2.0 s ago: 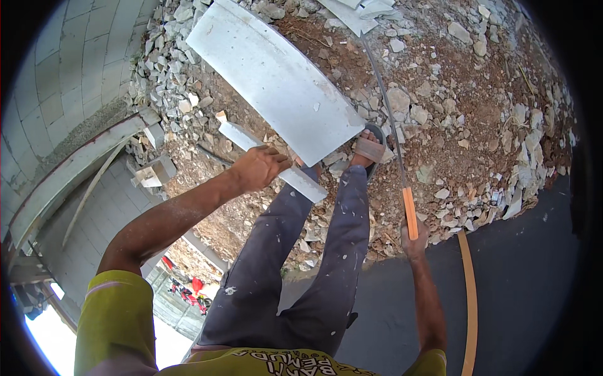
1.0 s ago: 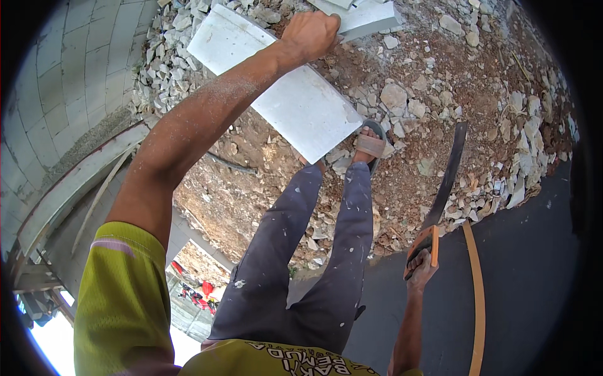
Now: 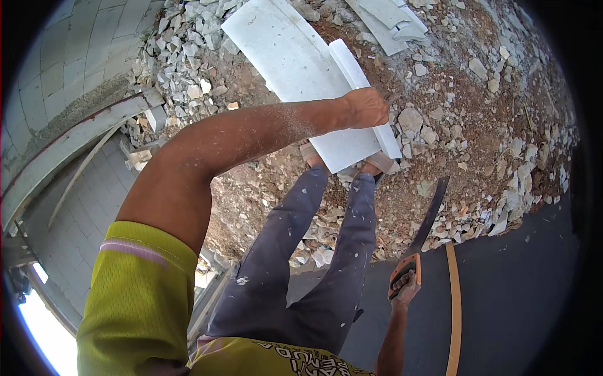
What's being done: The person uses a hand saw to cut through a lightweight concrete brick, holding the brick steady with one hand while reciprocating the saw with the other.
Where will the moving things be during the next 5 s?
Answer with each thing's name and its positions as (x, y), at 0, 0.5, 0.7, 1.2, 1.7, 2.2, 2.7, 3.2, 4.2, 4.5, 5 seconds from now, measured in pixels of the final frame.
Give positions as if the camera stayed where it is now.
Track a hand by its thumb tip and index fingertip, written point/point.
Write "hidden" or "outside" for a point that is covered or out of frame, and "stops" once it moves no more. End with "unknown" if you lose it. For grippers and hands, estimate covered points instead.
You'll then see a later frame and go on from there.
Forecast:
hand saw with orange handle: (421, 235) (420, 224) (416, 224) (410, 230) (412, 207) (402, 178) (402, 171) (397, 166) (418, 152) (421, 169) (414, 176)
narrow white concrete brick strip: (367, 99) (367, 102) (367, 102) (363, 99) (356, 102) (355, 103) stops
left hand: (372, 115)/(371, 111) (376, 121)/(373, 117) (377, 119)/(372, 117) (370, 114)/(370, 110) (356, 114)/(368, 107) (350, 113)/(364, 107) (350, 115)/(363, 110) (351, 117)/(363, 112) (350, 109)/(359, 105) stops
right hand: (413, 269)/(408, 279) (412, 267)/(408, 276) (407, 266)/(403, 275) (402, 266)/(398, 274) (403, 254)/(403, 257) (408, 239)/(412, 234) (410, 234)/(413, 231) (406, 231)/(410, 226) (406, 199)/(410, 198) (407, 210)/(410, 210) (401, 217)/(402, 218)

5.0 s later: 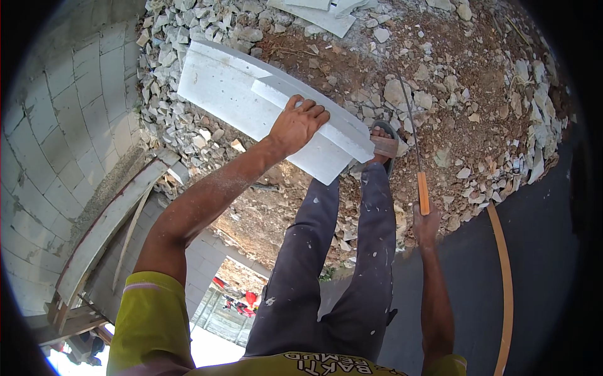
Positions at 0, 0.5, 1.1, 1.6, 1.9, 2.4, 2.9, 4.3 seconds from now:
hand saw with orange handle: (418, 155) (417, 147) (413, 150) (410, 153) (411, 152) (413, 154) (412, 152) (390, 106)
left hand: (314, 122)/(324, 114) (315, 121)/(325, 113) (311, 121)/(325, 111) (309, 121)/(323, 111) (308, 121)/(323, 110) (307, 120)/(322, 110) (309, 121)/(322, 111) (310, 126)/(322, 101)
right hand: (416, 206)/(418, 205) (415, 201)/(416, 202) (410, 202)/(413, 202) (408, 202)/(408, 199) (409, 202)/(409, 197) (409, 201)/(411, 203) (409, 200)/(410, 201) (373, 164)/(387, 157)

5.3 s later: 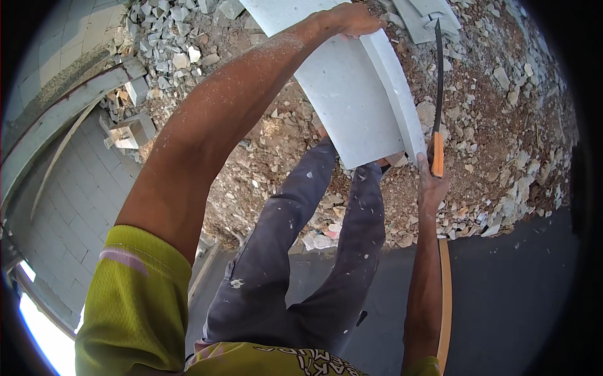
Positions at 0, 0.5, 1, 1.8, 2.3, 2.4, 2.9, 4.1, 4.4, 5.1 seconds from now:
hand saw with orange handle: (439, 105) (441, 109) (439, 109) (437, 109) (442, 115) (440, 118) (438, 119) (436, 120) (439, 125) (448, 128)
narrow white concrete brick strip: (394, 85) (396, 82) (394, 85) (389, 86) (388, 91) (386, 91) (380, 91) (377, 90) (376, 92) (401, 103)
left hand: (385, 27)/(370, 29) (381, 22)/(368, 20) (374, 22)/(363, 24) (372, 23)/(352, 26) (359, 22)/(350, 28) (358, 22)/(349, 27) (342, 18)/(338, 27) (340, 21)/(340, 30) (337, 18)/(337, 26) (394, 56)/(396, 38)
right hand: (421, 155)/(425, 155) (419, 154)/(424, 153) (419, 154)/(425, 152) (416, 154)/(420, 152) (412, 153)/(417, 151) (409, 154)/(416, 152) (405, 154)/(413, 154) (404, 155)/(408, 159) (402, 153)/(412, 161) (412, 149)/(424, 160)

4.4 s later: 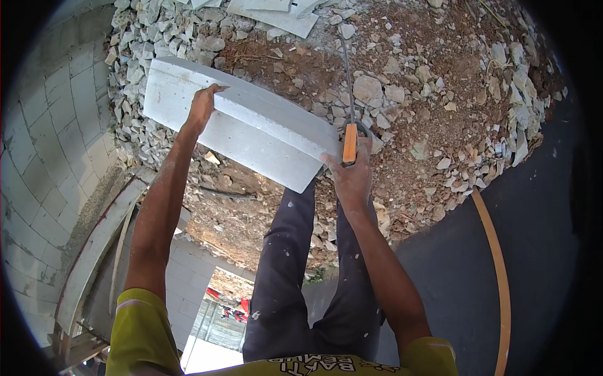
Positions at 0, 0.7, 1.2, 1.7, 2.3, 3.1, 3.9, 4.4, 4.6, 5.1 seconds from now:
hand saw with orange handle: (351, 102) (352, 102) (352, 99) (371, 122) (402, 269) (334, 167) (338, 161) (344, 157) (345, 157) (350, 162)
narrow white concrete brick strip: (275, 120) (283, 122) (287, 106) (291, 108) (289, 109) (296, 104) (295, 102) (293, 102) stops
left hand: (214, 87)/(227, 87) (245, 96)/(241, 77) (325, 140)/(323, 128) (321, 136)/(324, 131) (317, 134)/(322, 126) (337, 120)/(338, 109) (329, 133)/(331, 120) (328, 137)/(328, 124) (326, 136)/(326, 125) (324, 138)/(325, 128)
right hand: (324, 157)/(348, 154) (326, 149)/(353, 147) (340, 145)/(365, 142) (388, 181)/(396, 186) (415, 344)/(426, 352) (370, 242)/(385, 250) (381, 235)/(387, 240) (389, 231)/(393, 233) (392, 235)/(395, 236) (395, 238)/(399, 240)

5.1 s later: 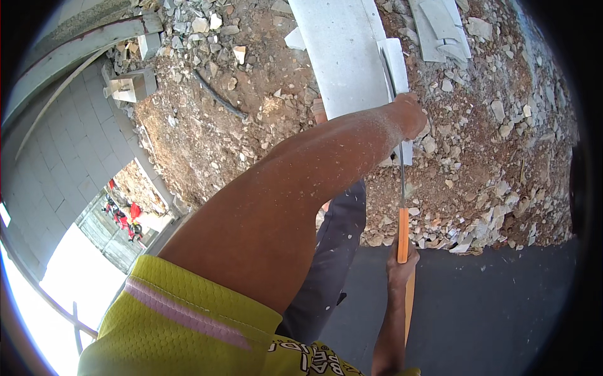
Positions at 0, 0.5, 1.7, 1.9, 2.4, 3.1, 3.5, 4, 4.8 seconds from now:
hand saw with orange handle: (401, 166) (402, 172) (398, 217) (399, 220) (386, 323) (374, 278) (372, 277) (386, 286) (478, 272)
narrow white concrete brick strip: (400, 96) (400, 95) (396, 89) (397, 91) (394, 90) (453, 33) (479, 7) (473, 19) (473, 19)
left hand: (404, 138)/(404, 131) (403, 137)/(403, 129) (404, 136)/(404, 123) (403, 136)/(401, 124) (399, 136)/(399, 123) (490, 1)/outside (432, 14)/(425, 17) (214, 187)/(212, 173) outside
right hand: (396, 241)/(396, 243) (394, 246)/(395, 253) (387, 284)/(386, 288) (389, 287)/(389, 292) (363, 361)/(360, 370) (349, 317)/(344, 325) (347, 309)/(342, 312) (373, 304)/(366, 305) (474, 271)/(465, 283)

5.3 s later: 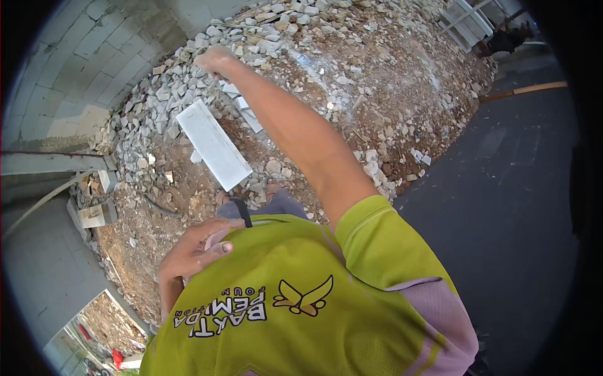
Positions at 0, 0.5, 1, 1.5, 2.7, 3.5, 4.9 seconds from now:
hand saw with orange handle: (283, 159) (211, 134) (138, 113) (217, 114) (213, 110) (206, 103) (206, 102)
left hand: (237, 244)/(243, 224) (197, 245)/(198, 244) (208, 235)/(213, 233) (186, 203)/(187, 205) (209, 134)/(194, 117) stops
right hand: (209, 65)/(220, 75) (61, 55)/(72, 49) (143, 115)/(152, 117) (219, 127)/(226, 130) (218, 121)/(222, 126) (213, 112)/(217, 117) (209, 113)/(215, 114)

